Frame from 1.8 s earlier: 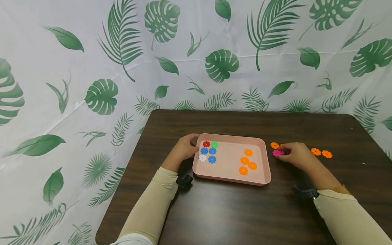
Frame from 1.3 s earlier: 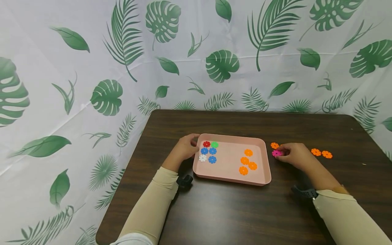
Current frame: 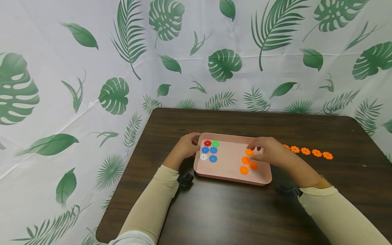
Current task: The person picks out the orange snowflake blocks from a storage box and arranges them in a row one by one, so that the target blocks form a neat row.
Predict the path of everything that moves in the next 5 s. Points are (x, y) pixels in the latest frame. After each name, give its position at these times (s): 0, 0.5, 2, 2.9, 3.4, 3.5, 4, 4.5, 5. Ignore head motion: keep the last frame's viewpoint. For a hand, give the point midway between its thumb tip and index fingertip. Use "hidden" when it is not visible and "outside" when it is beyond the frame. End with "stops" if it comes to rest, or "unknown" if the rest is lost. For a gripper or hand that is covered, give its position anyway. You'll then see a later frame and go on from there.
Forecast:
orange snowflake block: (244, 170) (244, 169) (263, 151) (290, 156) stops
right hand: (252, 154) (246, 171) (265, 153) (291, 156) (290, 156) (290, 155) (264, 149) (246, 161) (245, 162)

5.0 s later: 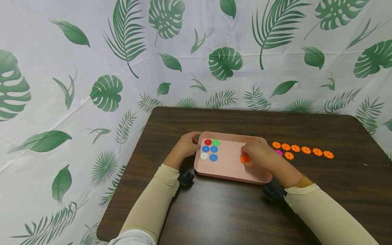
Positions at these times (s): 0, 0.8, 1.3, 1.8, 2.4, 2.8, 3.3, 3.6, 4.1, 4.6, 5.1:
orange snowflake block: (245, 159) (297, 152) (300, 156) stops
orange snowflake block: (250, 151) (250, 151) (250, 151) (250, 151) (250, 151) (249, 151) (250, 150) (259, 144) (307, 151) (312, 160) (313, 159)
right hand: (246, 161) (296, 153) (300, 156) (302, 157) (264, 147) (249, 153) (250, 153) (259, 146) (305, 153) (313, 160) (313, 159)

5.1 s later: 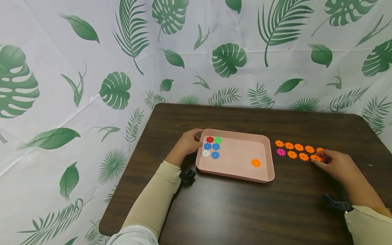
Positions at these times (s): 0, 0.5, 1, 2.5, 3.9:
orange snowflake block: (256, 163) (256, 163) (256, 163) (270, 149) (329, 160)
right hand: (317, 159) (307, 151) (260, 156) (270, 151) (333, 162)

